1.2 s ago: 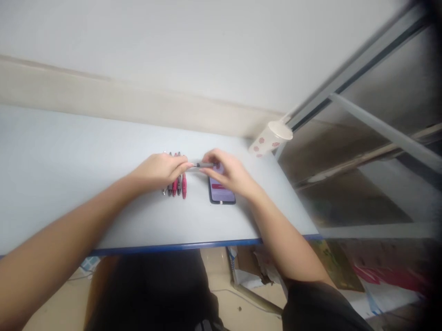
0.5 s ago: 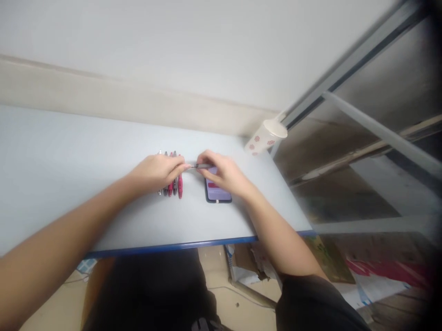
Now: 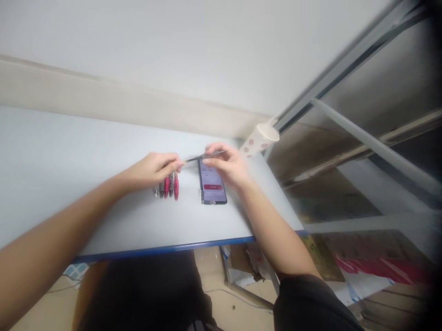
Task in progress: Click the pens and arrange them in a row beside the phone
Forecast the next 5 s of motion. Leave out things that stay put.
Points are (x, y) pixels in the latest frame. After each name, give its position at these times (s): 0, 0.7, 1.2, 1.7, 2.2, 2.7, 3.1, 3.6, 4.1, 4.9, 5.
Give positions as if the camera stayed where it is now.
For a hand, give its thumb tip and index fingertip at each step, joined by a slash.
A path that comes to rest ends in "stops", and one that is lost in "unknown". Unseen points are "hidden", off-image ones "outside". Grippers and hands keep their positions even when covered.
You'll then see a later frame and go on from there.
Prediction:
clear pen with gray grip: (193, 159) (193, 161) (195, 157) (196, 156) (189, 158) (185, 162) (182, 164) (186, 165) (180, 165) (190, 174) (192, 176)
left hand: (184, 166)/(176, 177) (186, 169)/(186, 173) (185, 168)/(184, 173) (184, 168)/(183, 173) (186, 165)/(192, 165) (186, 166)/(192, 166) (185, 169)/(186, 164) (184, 168)/(183, 170) (179, 156)/(182, 169) (196, 199)/(203, 180) (198, 200)/(205, 183)
right hand: (202, 163)/(208, 157) (215, 143)/(214, 144) (213, 145)/(213, 145) (212, 145)/(211, 145) (195, 154)/(198, 153) (190, 162)/(193, 160) (188, 166)/(191, 162) (192, 168)/(192, 163) (183, 181)/(185, 183) (200, 156)/(198, 158) (200, 157)/(202, 164)

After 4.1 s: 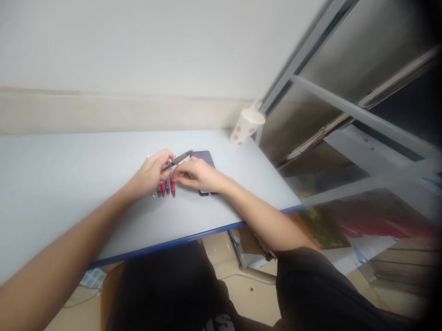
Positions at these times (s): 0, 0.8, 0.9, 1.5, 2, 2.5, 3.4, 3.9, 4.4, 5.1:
clear pen with gray grip: (171, 164) (181, 170) (184, 172) (181, 162) (178, 162) (179, 165) (181, 164) (187, 168) (209, 161) (205, 157)
clear pen with red grip: (172, 183) (172, 183) (172, 183) (172, 183) (172, 183) (172, 183) (172, 183) (172, 183) (172, 183) (173, 173)
left hand: (169, 155)/(174, 167) (191, 192)/(195, 173) (193, 193)/(198, 176) (180, 167)/(178, 170) (175, 165)/(173, 170) (177, 168)/(171, 173) (178, 151)/(167, 147) (178, 149)/(173, 150) (184, 176)/(164, 172) (172, 173)/(167, 175)
right hand: (177, 177)/(180, 180) (187, 151)/(188, 154) (187, 152)/(192, 159) (186, 162)/(189, 161) (183, 155)/(201, 170) (185, 161)/(193, 167) (174, 173)/(183, 170) (175, 169)/(186, 170) (199, 131)/(198, 133) (192, 131)/(200, 132)

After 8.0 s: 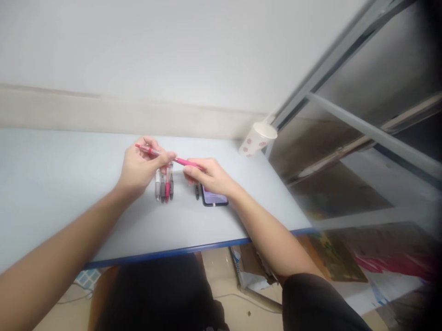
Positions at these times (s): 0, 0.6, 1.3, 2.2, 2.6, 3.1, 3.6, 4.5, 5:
clear pen with red grip: (169, 157) (176, 159) (176, 155) (179, 152) (190, 155) (186, 157) (189, 159) (183, 158) (179, 157)
left hand: (178, 153)/(156, 152) (170, 154)/(171, 161) (170, 154)/(171, 160) (175, 159)/(172, 164) (180, 168)/(174, 171) (179, 168)/(175, 170) (181, 169)/(177, 174) (179, 162)/(177, 167) (175, 156)/(173, 162)
right hand: (178, 167)/(190, 181) (190, 164)/(198, 174) (188, 157)/(188, 155) (202, 140)/(205, 133) (213, 133)/(218, 122) (213, 134)/(215, 126) (216, 133)/(220, 126) (200, 145)/(208, 155) (194, 153)/(199, 164)

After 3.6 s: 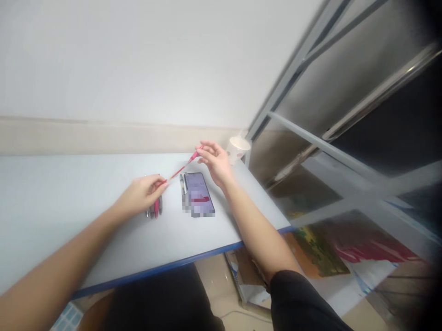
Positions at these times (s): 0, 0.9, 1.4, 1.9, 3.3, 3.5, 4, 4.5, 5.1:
clear pen with red grip: (175, 175) (169, 175) (166, 174) (165, 174) (180, 181) (180, 179) (187, 171) (178, 179) (177, 185)
clear pen with gray grip: (160, 202) (160, 202) (160, 202) (160, 202) (160, 202) (160, 202) (158, 192) (155, 189) (154, 188)
left hand: (168, 184)/(165, 189) (166, 179)/(165, 183) (162, 173)/(161, 178) (161, 173)/(160, 180) (163, 182)/(159, 182) (169, 193)/(159, 190) (162, 191)/(157, 200) (163, 189)/(157, 196) (162, 187)/(157, 195)
right hand: (197, 151)/(201, 144) (184, 163)/(192, 170) (179, 170)/(185, 179) (178, 170)/(185, 179) (177, 172)/(176, 159) (178, 170)/(178, 159) (186, 163)/(189, 152) (176, 170)/(178, 159) (175, 176)/(175, 165)

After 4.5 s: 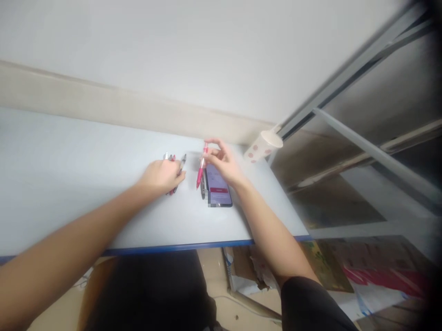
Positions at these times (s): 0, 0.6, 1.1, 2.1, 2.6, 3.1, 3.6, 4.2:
clear pen with red grip: (202, 165) (200, 170) (200, 170) (193, 169) (180, 176) (187, 184) (201, 179) (201, 179)
clear pen with gray grip: (180, 170) (180, 169) (183, 161) (173, 151) (168, 154) (176, 171) (178, 177) (178, 178)
left hand: (182, 173)/(175, 178) (182, 170)/(176, 177) (184, 160)/(177, 171) (174, 146)/(163, 136) (172, 152)/(167, 133) (180, 166)/(180, 149) (185, 173)/(188, 157) (185, 169)/(185, 161)
right hand: (203, 155)/(206, 144) (200, 161)/(201, 150) (200, 159)/(202, 148) (199, 157)/(201, 152) (182, 178)/(181, 174) (183, 187)/(188, 185) (179, 202)/(188, 194) (179, 199)/(188, 191)

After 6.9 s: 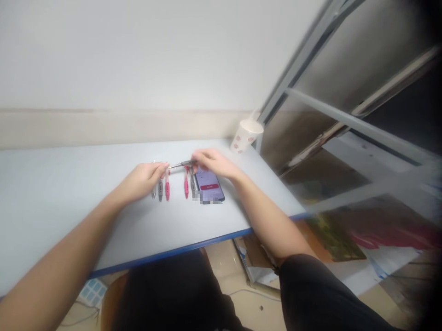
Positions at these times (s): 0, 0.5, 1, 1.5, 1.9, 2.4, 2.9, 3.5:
clear pen with gray grip: (174, 166) (175, 159) (178, 155) (179, 159) (178, 162) (174, 161) stops
left hand: (168, 164)/(161, 181) (170, 166)/(165, 177) (167, 164)/(165, 170) (172, 165)/(172, 172) (173, 168)/(170, 168) (171, 164)/(168, 163) (171, 163)/(167, 163) (168, 161)/(163, 164)
right hand: (186, 159)/(192, 165) (190, 151)/(192, 153) (201, 137)/(202, 137) (193, 147)/(194, 146) (190, 150)/(202, 163) (187, 157)/(193, 163) (186, 160)/(191, 165) (185, 159)/(189, 172)

